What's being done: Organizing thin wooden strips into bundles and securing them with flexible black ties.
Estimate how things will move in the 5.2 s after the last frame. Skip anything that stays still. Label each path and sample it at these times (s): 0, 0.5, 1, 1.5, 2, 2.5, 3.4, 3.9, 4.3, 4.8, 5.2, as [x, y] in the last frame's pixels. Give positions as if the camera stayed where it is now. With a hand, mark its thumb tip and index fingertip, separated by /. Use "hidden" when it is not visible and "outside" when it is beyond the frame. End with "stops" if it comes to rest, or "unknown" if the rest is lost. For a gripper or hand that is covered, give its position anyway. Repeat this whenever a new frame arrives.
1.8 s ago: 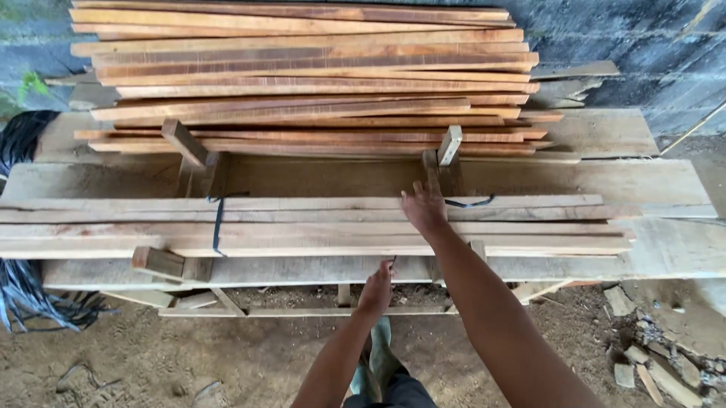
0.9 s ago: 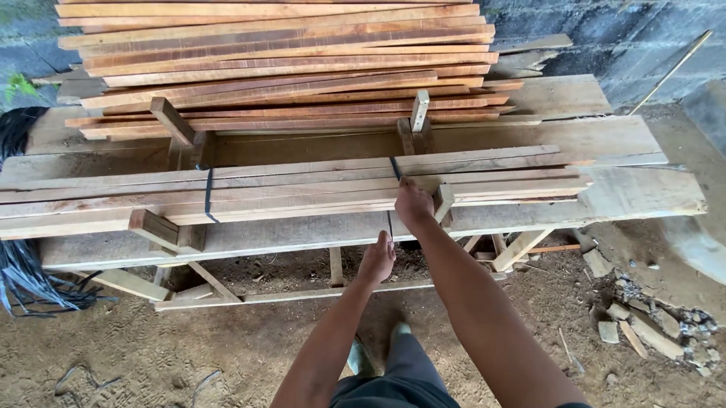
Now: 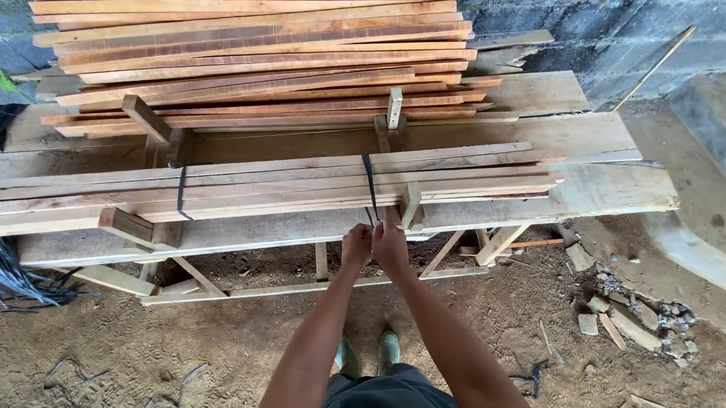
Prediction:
flexible black tie: [370, 181] [375, 179] [383, 170] [384, 169] [374, 173] [364, 156] [370, 169] stops
left hand: [370, 235]/[371, 234] [384, 249]/[382, 242] [390, 245]/[395, 238] [377, 202]/[383, 192] [373, 164]/[372, 164] [367, 133]/[370, 135] [367, 142]/[367, 148] [369, 140]/[369, 144] [368, 139]/[368, 141] [368, 134]/[369, 135] [366, 138]/[365, 140]
right hand: [378, 225]/[376, 224] [381, 212]/[381, 214] [393, 187]/[389, 187] [394, 172]/[392, 181] [385, 137]/[388, 151] [372, 112]/[373, 127] [379, 131]/[374, 135] [381, 132]/[376, 132] [378, 131]/[376, 129] [377, 139]/[369, 135] [378, 125]/[372, 128]

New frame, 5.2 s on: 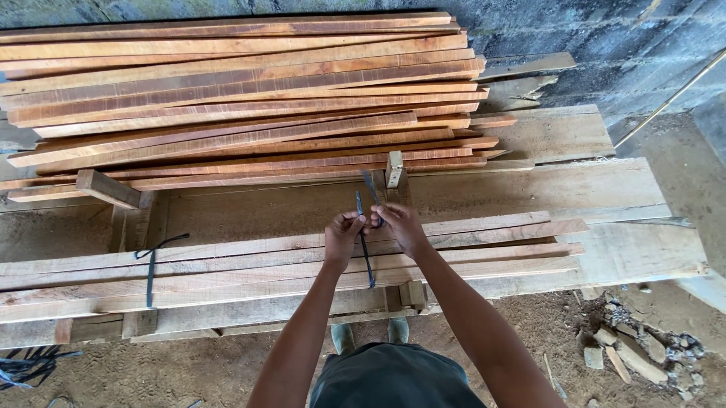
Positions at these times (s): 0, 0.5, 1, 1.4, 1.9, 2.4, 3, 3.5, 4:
left hand: [363, 216]/[362, 214] [369, 220]/[366, 220] [383, 234]/[375, 225] [376, 234]/[376, 233] [373, 230]/[376, 245] [368, 218]/[373, 223] [369, 225]/[371, 231] [367, 216]/[370, 222] [370, 224]/[367, 234]
right hand: [376, 207]/[370, 208] [372, 218]/[369, 212] [379, 205]/[378, 209] [386, 230]/[384, 233] [385, 233]/[377, 227] [384, 233]/[378, 230] [378, 229]/[374, 228] [370, 210]/[370, 208] [371, 201]/[375, 205]

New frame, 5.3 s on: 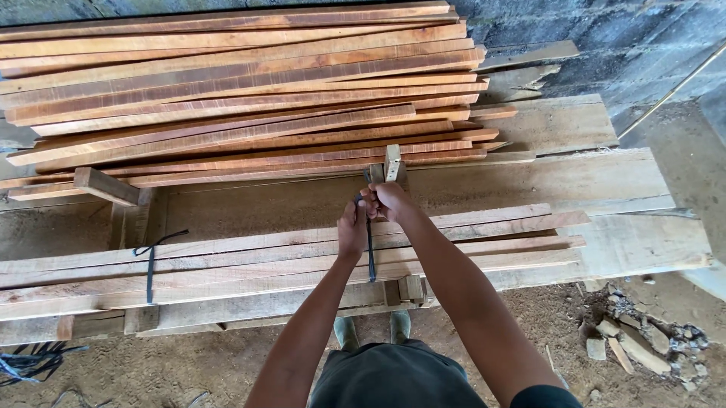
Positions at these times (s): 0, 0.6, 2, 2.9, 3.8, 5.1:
left hand: [364, 198]/[370, 209] [371, 220]/[377, 233] [360, 216]/[361, 234] [359, 214]/[374, 224] [352, 218]/[360, 236] [351, 219]/[356, 235]
right hand: [371, 183]/[365, 190] [367, 177]/[365, 192] [381, 174]/[382, 191] [343, 194]/[351, 205] [353, 181]/[356, 195] [347, 182]/[351, 198]

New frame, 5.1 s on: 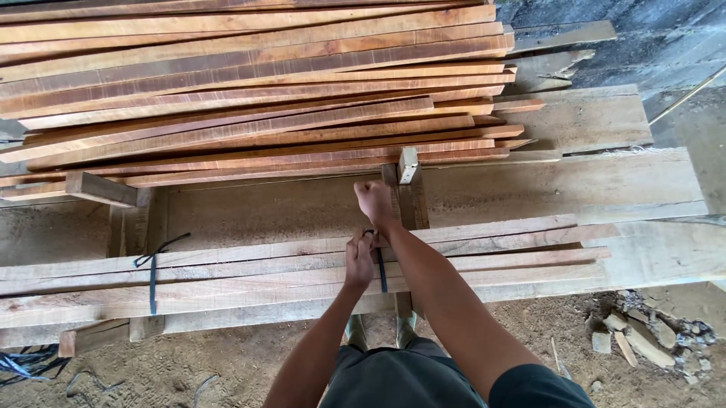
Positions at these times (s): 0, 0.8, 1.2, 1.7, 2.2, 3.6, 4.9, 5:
left hand: [369, 230]/[374, 248] [367, 223]/[370, 237] [369, 228]/[368, 242] [369, 223]/[370, 240] [376, 227]/[371, 241] [371, 232]/[371, 235] [386, 239]/[383, 230] [388, 240]/[385, 232]
right hand: [361, 185]/[366, 201] [360, 193]/[363, 207] [368, 184]/[370, 201] [354, 196]/[359, 207] [382, 175]/[383, 185] [384, 256]/[375, 240] [390, 227]/[394, 242] [382, 227]/[383, 233]

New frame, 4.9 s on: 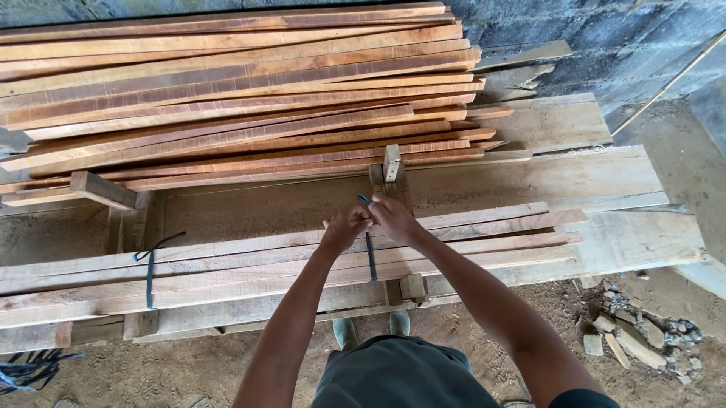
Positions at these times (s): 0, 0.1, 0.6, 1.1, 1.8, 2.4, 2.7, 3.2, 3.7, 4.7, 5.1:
left hand: [371, 226]/[368, 218] [373, 226]/[369, 220] [369, 223]/[367, 219] [370, 222]/[364, 220] [366, 228]/[354, 219] [366, 224]/[352, 227] [365, 223]/[351, 223] [360, 226]/[363, 220] [367, 225]/[364, 223] [369, 233]/[357, 227] [369, 221]/[362, 219]
right hand: [372, 208]/[376, 222] [365, 209]/[367, 215] [353, 187]/[357, 175] [378, 226]/[366, 218] [375, 224]/[362, 214] [370, 221]/[363, 220] [368, 223]/[371, 225] [371, 224]/[375, 228] [370, 221]/[375, 226] [373, 207]/[377, 206] [369, 204]/[370, 206]

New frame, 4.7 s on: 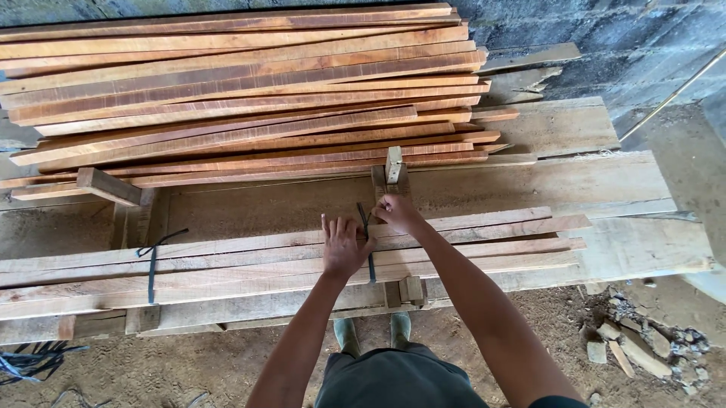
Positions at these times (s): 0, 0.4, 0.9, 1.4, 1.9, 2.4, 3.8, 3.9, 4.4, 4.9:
bundle of pale wooden strips: [263, 262] [263, 262] [263, 262] [263, 262] [263, 262] [268, 270] [259, 265] [260, 261] [247, 270] [260, 247]
flexible black tie: [370, 249] [373, 245] [369, 245] [371, 252] [372, 248] hidden hidden hidden [361, 242] [355, 216]
left hand: [369, 238]/[358, 232] [369, 226]/[363, 224] [361, 225]/[361, 230] [354, 229]/[359, 234] [351, 236]/[352, 232] [304, 235]/[301, 241] [257, 289]/[246, 252] [230, 298]/[216, 257] [186, 285]/[194, 269] [183, 269]/[200, 229]
right hand: [375, 212]/[379, 211] [370, 209]/[371, 211] [365, 199]/[363, 209] [374, 207]/[376, 211] [375, 196]/[378, 204] [351, 222]/[366, 212] [352, 248]/[356, 224] [348, 256]/[353, 234] [354, 284]/[336, 257] [360, 255]/[351, 223]

